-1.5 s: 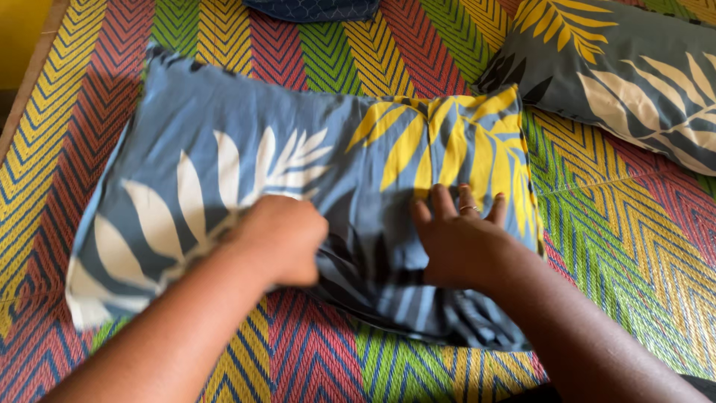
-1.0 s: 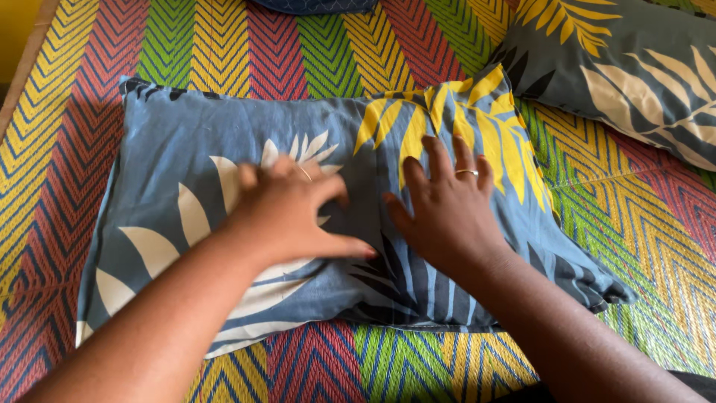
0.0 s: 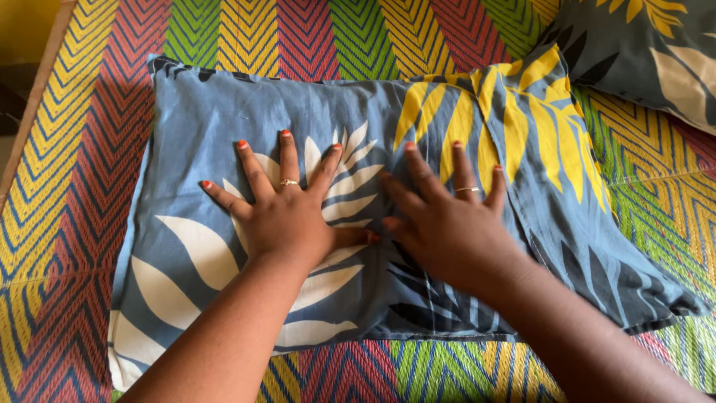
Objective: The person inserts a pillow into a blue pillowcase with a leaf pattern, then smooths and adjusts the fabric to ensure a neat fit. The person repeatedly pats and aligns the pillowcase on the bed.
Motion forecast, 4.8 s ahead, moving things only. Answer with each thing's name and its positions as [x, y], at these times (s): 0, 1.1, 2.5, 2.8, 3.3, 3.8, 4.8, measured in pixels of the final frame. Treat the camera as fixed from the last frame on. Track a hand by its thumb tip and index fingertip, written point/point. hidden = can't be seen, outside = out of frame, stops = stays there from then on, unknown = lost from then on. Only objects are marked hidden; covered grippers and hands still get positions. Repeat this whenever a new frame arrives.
left hand: [374, 241]/[338, 144] [375, 244]/[334, 148] [354, 211]/[303, 144] [344, 208]/[288, 145] [339, 201]/[284, 140] [341, 250]/[274, 178] [352, 260]/[272, 186]
right hand: [390, 230]/[385, 178] [438, 186]/[458, 137] [336, 175]/[353, 127] [420, 157]/[446, 116] [427, 166]/[453, 126] [433, 248]/[455, 197] [402, 237]/[409, 185]

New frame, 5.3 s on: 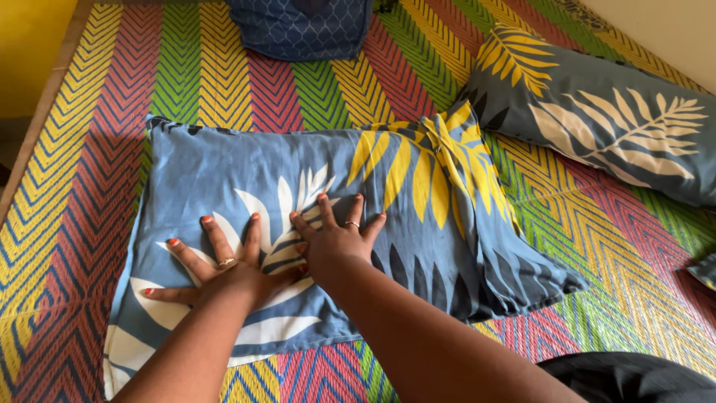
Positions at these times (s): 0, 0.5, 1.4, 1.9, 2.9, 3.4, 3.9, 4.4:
left hand: [319, 271]/[255, 216] [302, 270]/[246, 215] [362, 254]/[324, 195] [373, 201]/[340, 159] [265, 213]/[218, 178] [258, 222]/[213, 189] [264, 235]/[221, 193] [265, 226]/[219, 194]
right hand: [305, 256]/[293, 215] [383, 245]/[402, 180] [394, 243]/[421, 184] [392, 251]/[418, 192] [390, 247]/[418, 189] [362, 222]/[365, 182] [235, 215]/[238, 172] [343, 167]/[367, 140]

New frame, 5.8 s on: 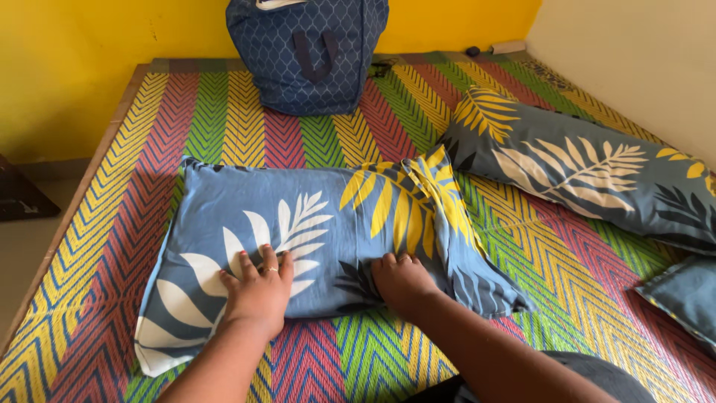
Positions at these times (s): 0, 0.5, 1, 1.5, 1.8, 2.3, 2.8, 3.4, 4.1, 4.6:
blue leaf-patterned pillow: [319, 244] [339, 239] [349, 247] [346, 232] [340, 232] [335, 240] [329, 246] stops
left hand: [272, 301]/[282, 251] [286, 227]/[299, 223] [290, 168]/[302, 161] [320, 221]/[289, 122] [312, 213]/[291, 133] [302, 218]/[280, 177] [317, 238]/[288, 197] [310, 247]/[276, 192] [302, 242]/[268, 196] [286, 251]/[251, 221]
right hand: [389, 290]/[383, 265] [410, 215]/[399, 213] [441, 168]/[412, 154] [424, 234]/[407, 126] [405, 188]/[395, 141] [383, 189]/[375, 175] [356, 195]/[356, 176] [296, 235]/[306, 192] [374, 215]/[396, 182] [421, 240]/[450, 205]

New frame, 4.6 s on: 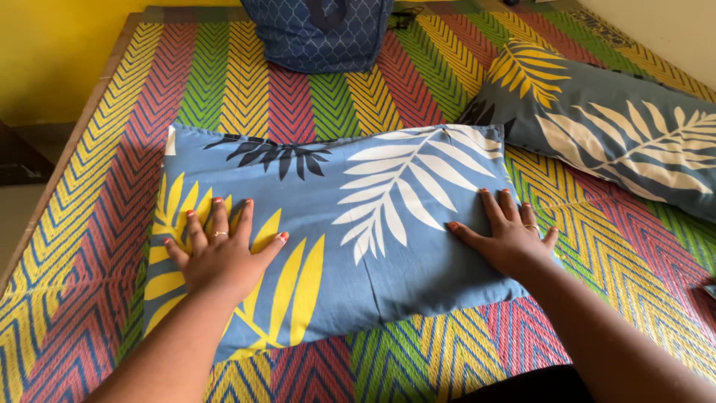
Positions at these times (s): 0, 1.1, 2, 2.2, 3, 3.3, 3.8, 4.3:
left hand: [287, 237]/[247, 199] [343, 257]/[314, 199] [346, 258]/[311, 198] [348, 258]/[312, 198] [294, 238]/[245, 194] [310, 216]/[265, 178] [334, 215]/[332, 184] [332, 203]/[314, 169]
right hand: [448, 229]/[485, 187] [326, 272]/[327, 217] [371, 253]/[389, 196] [369, 250]/[387, 194] [370, 251]/[389, 195] [360, 231]/[367, 187] [339, 251]/[337, 204] [370, 208]/[380, 168]

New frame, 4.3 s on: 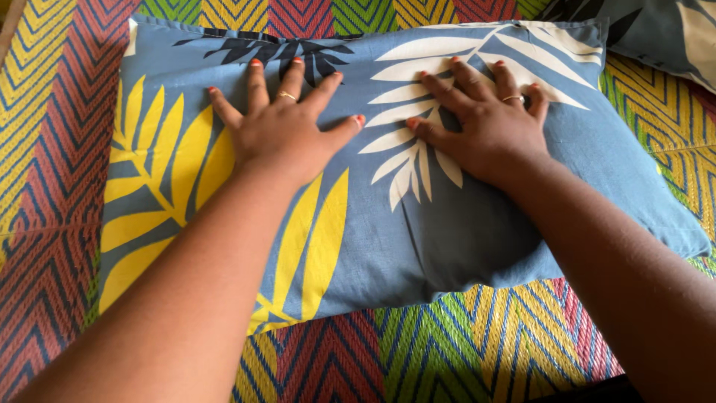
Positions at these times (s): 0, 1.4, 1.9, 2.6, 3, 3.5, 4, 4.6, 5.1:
left hand: [359, 124]/[335, 75] [349, 151]/[339, 110] [346, 142]/[309, 93] [265, 120]/[194, 84] [227, 119]/[133, 109] [260, 104]/[208, 72] [365, 151]/[363, 98] [367, 150]/[329, 100] [370, 155]/[332, 103]
right hand: [410, 132]/[426, 76] [362, 184]/[365, 128] [428, 142]/[460, 94] [539, 117]/[587, 102] [559, 114]/[594, 129] [532, 110]/[559, 104] [376, 176]/[370, 123] [353, 104]/[350, 69] [350, 108]/[355, 69]

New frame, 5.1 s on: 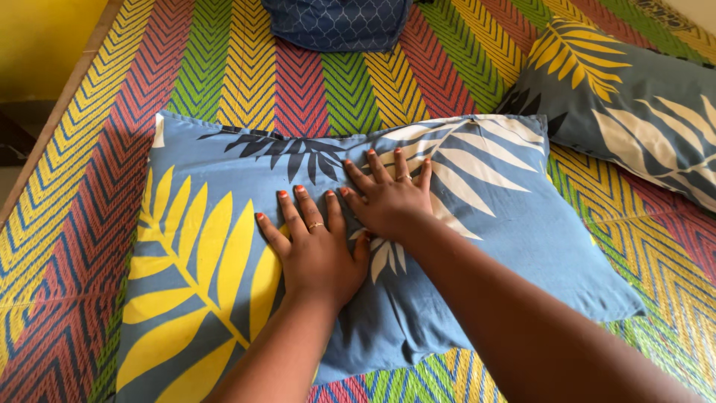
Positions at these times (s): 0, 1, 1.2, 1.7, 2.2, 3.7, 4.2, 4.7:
blue leaf-patterned pillow: [360, 246] [360, 246] [360, 246] [360, 246] [360, 246] [359, 374] [377, 375] [341, 291]
left hand: [363, 236]/[328, 190] [354, 225]/[326, 173] [327, 205]/[298, 166] [314, 252]/[304, 210] [322, 362]/[339, 264] [246, 177]/[271, 157] [339, 389]/[335, 104] [353, 267]/[319, 116]
right hand: [344, 194]/[348, 159] [366, 222]/[376, 182] [410, 188]/[431, 150] [463, 257]/[475, 205] [489, 345]/[466, 252] [609, 288]/[627, 128] [593, 237]/[616, 134] [499, 193]/[499, 145]

